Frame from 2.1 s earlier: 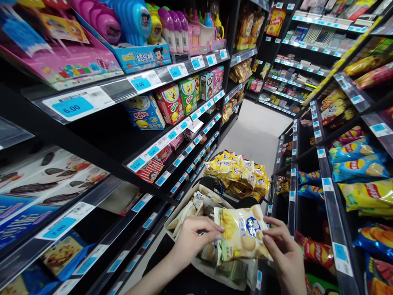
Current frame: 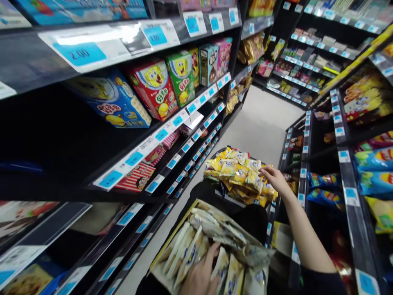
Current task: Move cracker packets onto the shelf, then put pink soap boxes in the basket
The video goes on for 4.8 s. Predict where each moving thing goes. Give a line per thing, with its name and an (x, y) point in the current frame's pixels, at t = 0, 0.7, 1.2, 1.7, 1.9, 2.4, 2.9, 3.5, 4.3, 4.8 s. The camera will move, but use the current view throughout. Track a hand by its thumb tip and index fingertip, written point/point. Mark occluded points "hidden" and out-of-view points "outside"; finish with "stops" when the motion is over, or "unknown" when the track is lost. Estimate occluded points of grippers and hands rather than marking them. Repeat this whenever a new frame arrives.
cream cracker packet: (219, 269) outside (247, 267) (259, 285) (257, 285) (261, 294) outside outside outside outside
left hand: (216, 278)/(220, 244) outside outside/(253, 263) outside/(239, 245) outside/(244, 267) outside outside outside outside outside
right hand: (258, 170)/(257, 173) outside/(254, 269) outside outside/(278, 271) outside/(278, 282) outside outside outside outside outside

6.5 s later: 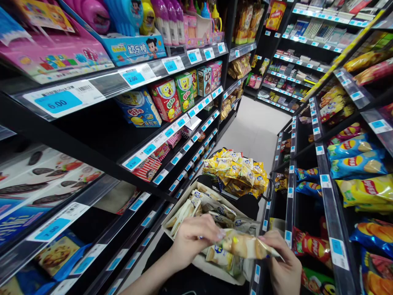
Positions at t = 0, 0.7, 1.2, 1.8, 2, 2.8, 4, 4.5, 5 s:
cream cracker packet: (244, 244) (242, 169) (234, 169) (242, 169) (242, 169) hidden hidden hidden hidden
cream cracker packet: hidden (223, 247) (222, 246) (222, 244) (227, 247) (239, 212) (230, 227) (233, 228) (236, 238)
left hand: (221, 238)/(223, 242) (213, 244)/(218, 223) (217, 243)/(219, 235) (210, 252)/(229, 238) (210, 246)/(226, 246) (225, 242)/(225, 196) (224, 219)/(222, 225) (225, 220)/(221, 230) (222, 216)/(218, 211)
right hand: (262, 246)/(261, 242) (247, 160)/(248, 163) (238, 159)/(240, 158) (254, 198)/(253, 199) (253, 226)/(247, 226) (237, 227)/(234, 212) (251, 233)/(255, 224) (254, 220)/(252, 228) (262, 226)/(263, 226)

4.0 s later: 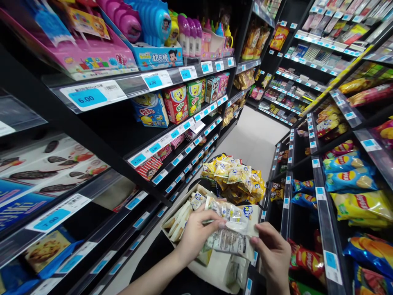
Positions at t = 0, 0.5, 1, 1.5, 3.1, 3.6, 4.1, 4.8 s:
cream cracker packet: (230, 229) (234, 230) (236, 240) (231, 258) (240, 251) (241, 259) (243, 246) (243, 247)
left hand: (226, 219)/(224, 226) (227, 221)/(222, 231) (224, 216)/(220, 211) (202, 259)/(226, 232) (220, 234)/(229, 235) (228, 251)/(210, 266) (230, 235)/(221, 244) (222, 229)/(223, 232)
right hand: (250, 237)/(255, 228) (254, 224)/(252, 231) (261, 230)/(262, 231) (266, 269)/(252, 245) (255, 260)/(249, 252) (259, 259)/(254, 252) (257, 253)/(253, 246) (267, 259)/(262, 256)

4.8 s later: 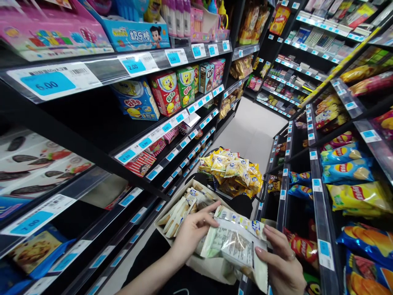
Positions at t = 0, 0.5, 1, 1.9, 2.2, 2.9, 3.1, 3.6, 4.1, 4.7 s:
cream cracker packet: (238, 244) (232, 256) (234, 214) (234, 192) (234, 191) (228, 190) (227, 190) hidden hidden hidden
cream cracker packet: (235, 262) (235, 262) (235, 262) (235, 262) (235, 262) (235, 262) (235, 262) (235, 262) (234, 256) (247, 269)
left hand: (217, 226)/(218, 230) (221, 229)/(219, 211) (206, 241)/(209, 229) (204, 239)/(207, 230) (205, 242)/(208, 229) (205, 242)/(208, 229) (204, 241)/(208, 228) (215, 250)/(217, 235) (238, 282)/(233, 246) (249, 281)/(248, 229)
right hand: (263, 255)/(257, 253) (259, 264)/(251, 261) unknown

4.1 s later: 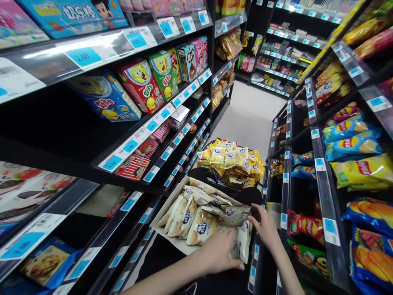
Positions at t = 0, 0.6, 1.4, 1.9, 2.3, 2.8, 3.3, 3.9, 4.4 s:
cream cracker packet: (242, 241) (256, 253) (232, 234) (233, 232) (232, 237) (234, 235) (235, 236) (242, 234) (237, 224)
left hand: (244, 271)/(237, 236) (251, 275)/(249, 220) (234, 255)/(232, 249) (240, 239)/(228, 242) (240, 239)/(227, 214) (234, 237)/(233, 231) (229, 231)/(225, 236) (217, 234)/(221, 229) (228, 229)/(219, 227)
right hand: (250, 214)/(251, 206) (274, 255)/(276, 234) (262, 259)/(260, 258) (263, 250)/(257, 249) (267, 254)/(264, 261) (263, 245)/(266, 234) (262, 251)/(259, 251) (288, 289)/(271, 258) (259, 243)/(255, 240)

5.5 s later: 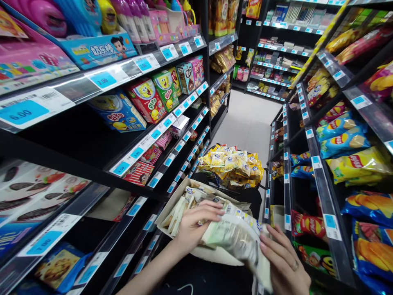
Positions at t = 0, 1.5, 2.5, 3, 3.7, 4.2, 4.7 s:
cream cracker packet: hidden (212, 225) (225, 232) (223, 226) (228, 224) (232, 225) (235, 234)
left hand: (218, 218)/(222, 224) (209, 230)/(215, 227) (210, 206)/(217, 199) (222, 232)/(225, 210) (223, 230)/(224, 209) (224, 234)/(225, 223) (227, 233)/(227, 236)
right hand: (264, 258)/(257, 251) (256, 190)/(255, 189) (249, 219)/(240, 220) (251, 229)/(255, 209) (246, 235)/(247, 215) (251, 240)/(255, 228) (260, 232)/(255, 239)

